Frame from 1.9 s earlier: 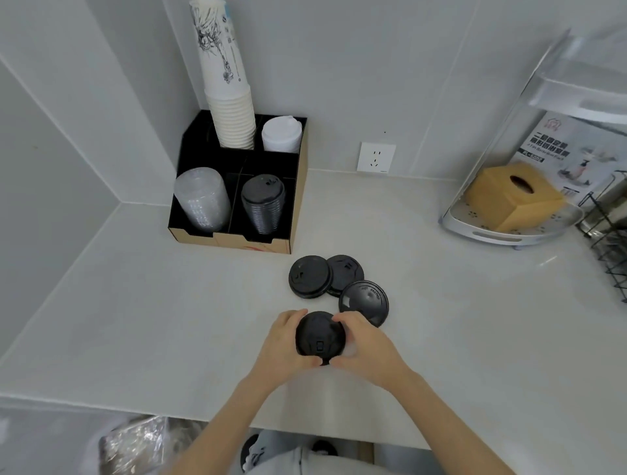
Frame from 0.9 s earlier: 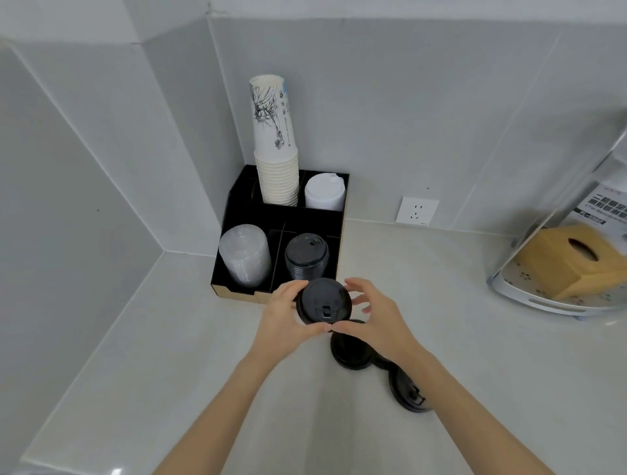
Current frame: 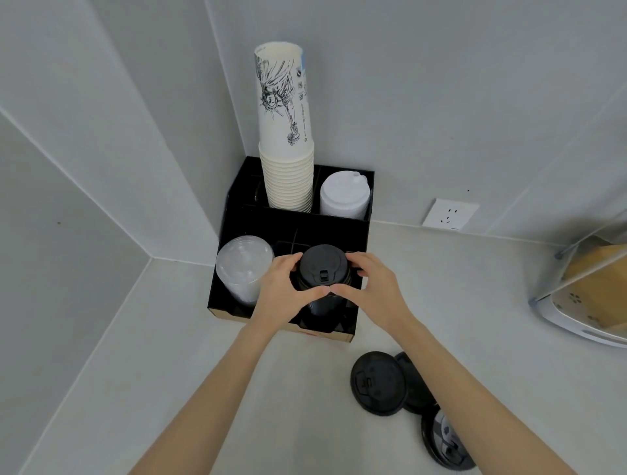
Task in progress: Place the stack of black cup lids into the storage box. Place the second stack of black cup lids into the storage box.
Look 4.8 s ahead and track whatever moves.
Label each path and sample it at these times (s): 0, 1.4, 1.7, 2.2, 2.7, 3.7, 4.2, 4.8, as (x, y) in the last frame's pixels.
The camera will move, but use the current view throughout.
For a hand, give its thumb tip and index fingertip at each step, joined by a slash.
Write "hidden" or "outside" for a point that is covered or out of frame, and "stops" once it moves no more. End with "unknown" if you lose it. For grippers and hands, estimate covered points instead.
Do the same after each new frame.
stack of black cup lids: (379, 383) (379, 383) (379, 383) (378, 381) (361, 333) (324, 268) stops
left hand: (328, 287)/(305, 251) (364, 354)/(347, 309) (382, 413)/(349, 351) (379, 416)/(362, 372) (365, 367)/(338, 314) (327, 288)/(303, 256) (329, 297)/(298, 258) (381, 352)/(344, 300)
right hand: (330, 285)/(340, 252) (402, 343)/(406, 315) (405, 406)/(406, 346) (395, 408)/(384, 354) (379, 362)/(374, 308) (335, 286)/(339, 250) (339, 290)/(350, 246) (406, 322)/(408, 286)

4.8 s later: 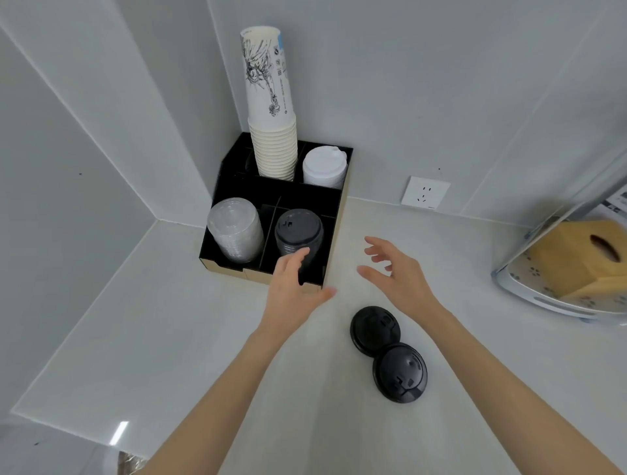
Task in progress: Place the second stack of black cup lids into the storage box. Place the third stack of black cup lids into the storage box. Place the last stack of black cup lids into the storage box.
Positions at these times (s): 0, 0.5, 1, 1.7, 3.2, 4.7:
stack of black cup lids: (400, 372) (400, 372) (399, 368) (339, 289) (298, 226) (297, 225)
left hand: (335, 289)/(309, 247) (395, 395)/(382, 340) (392, 396)/(383, 348) (338, 317)/(321, 271) (296, 243)/(278, 213) (369, 349)/(366, 308)
right hand: (358, 266)/(364, 238) (410, 368)/(416, 336) (407, 400)/(411, 347) (343, 318)/(352, 272) (300, 241)/(318, 207) (381, 352)/(388, 310)

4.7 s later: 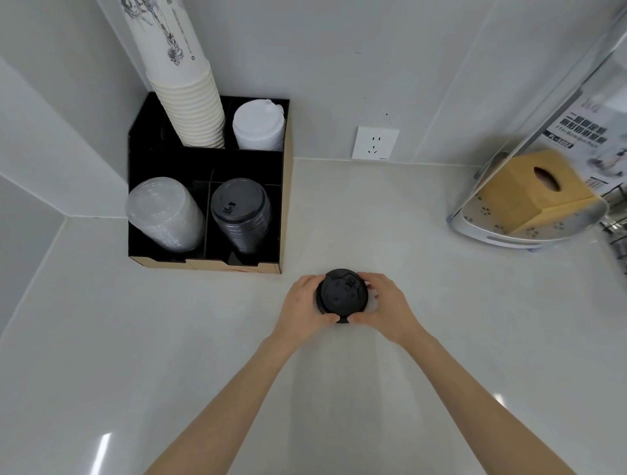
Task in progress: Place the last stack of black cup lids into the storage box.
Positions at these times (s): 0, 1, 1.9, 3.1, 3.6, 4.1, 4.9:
stack of black cup lids: (342, 293) (248, 198) (241, 199) (237, 197) (237, 197) (237, 197) hidden
stack of black cup lids: hidden (336, 297) (336, 297) (341, 297) (341, 283) (283, 211) (230, 189)
left hand: (337, 319)/(329, 277) (247, 224)/(220, 184) (242, 219)/(212, 184) (333, 317)/(325, 281) (337, 307)/(327, 269) (281, 237)/(259, 195) (233, 209)/(209, 182)
right hand: (349, 319)/(351, 276) (254, 223)/(261, 175) (248, 217)/(259, 174) (348, 323)/(357, 270) (346, 307)/(352, 264) (291, 235)/(301, 187) (241, 207)/(250, 171)

